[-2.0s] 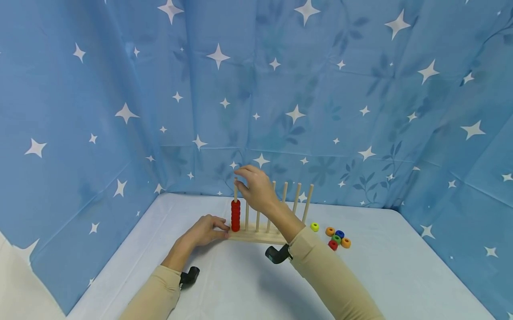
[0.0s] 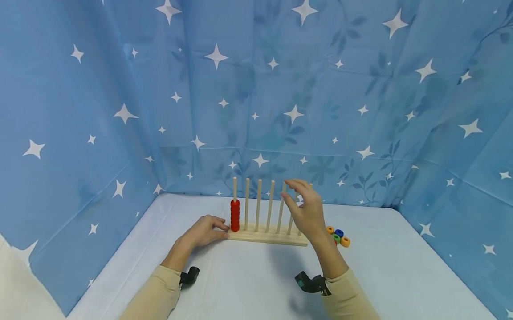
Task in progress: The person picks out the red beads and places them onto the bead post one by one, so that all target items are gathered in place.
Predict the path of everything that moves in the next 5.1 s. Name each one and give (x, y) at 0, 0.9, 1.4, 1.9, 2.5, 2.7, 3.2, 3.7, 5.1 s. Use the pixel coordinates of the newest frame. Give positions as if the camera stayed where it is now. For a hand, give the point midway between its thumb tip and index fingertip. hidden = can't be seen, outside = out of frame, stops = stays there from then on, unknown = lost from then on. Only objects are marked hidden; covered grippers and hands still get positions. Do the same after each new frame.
right hand: (287, 188) (313, 186) (325, 188) (327, 198) (329, 217) (330, 221) (332, 228) (334, 236) (336, 248)

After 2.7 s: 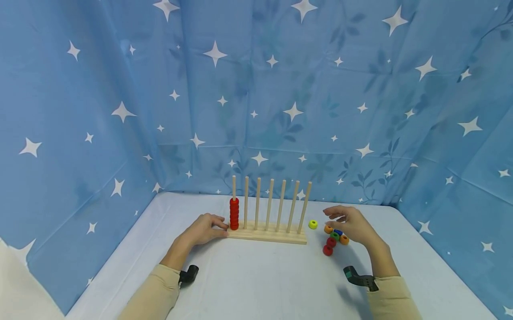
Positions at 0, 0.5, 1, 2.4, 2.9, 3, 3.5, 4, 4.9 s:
red bead: (331, 243) (331, 243) (331, 243) (331, 242) (331, 242) (330, 242) (331, 241) (330, 232) (321, 200)
right hand: (329, 219) (331, 227) (333, 234) (335, 246) (335, 246) (335, 246) (335, 246) (333, 236) (324, 202)

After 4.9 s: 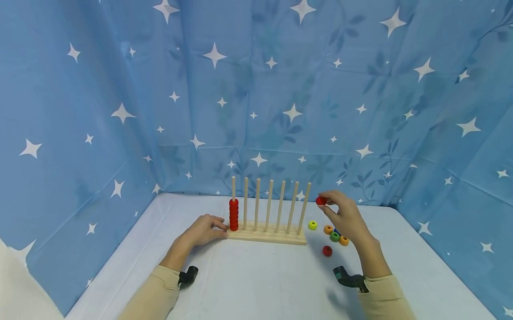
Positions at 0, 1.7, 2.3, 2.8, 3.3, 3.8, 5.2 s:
red bead: (321, 201) (286, 188) (265, 191) (257, 192) (250, 186) (245, 180) (234, 176)
right hand: (323, 203) (289, 189) (267, 193) (258, 194) (251, 187) (246, 181) (236, 177)

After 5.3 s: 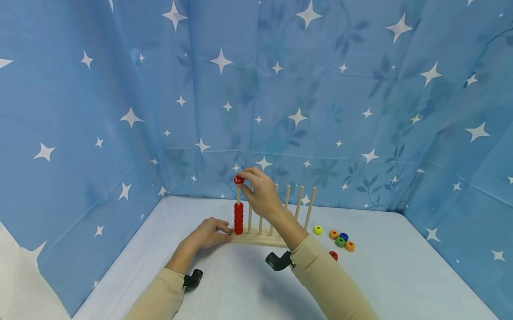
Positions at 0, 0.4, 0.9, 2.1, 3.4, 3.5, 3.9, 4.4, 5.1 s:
red bead: (239, 180) (238, 180) (238, 181) (239, 179) (238, 192) (239, 201) stops
right hand: (241, 181) (240, 181) (240, 182) (240, 180) (240, 183) (240, 181) (243, 179) (260, 184) (273, 197)

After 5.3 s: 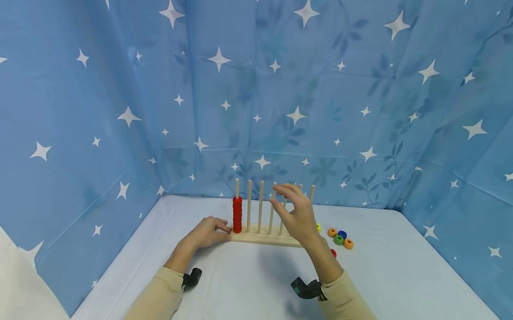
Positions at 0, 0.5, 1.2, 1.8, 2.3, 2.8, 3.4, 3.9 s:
right hand: (275, 195) (286, 194) (299, 195) (313, 196) (319, 202) (322, 215) (325, 224) (329, 242)

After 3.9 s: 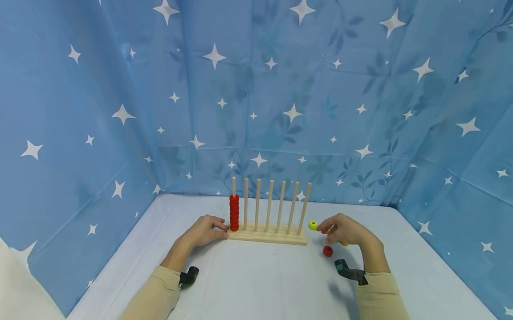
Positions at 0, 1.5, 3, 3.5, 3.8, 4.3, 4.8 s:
red bead: (328, 252) (322, 232) (293, 209) (279, 201) (274, 195) (263, 181) (253, 175)
right hand: (326, 239) (323, 236) (294, 211) (280, 203) (275, 197) (265, 182) (255, 176)

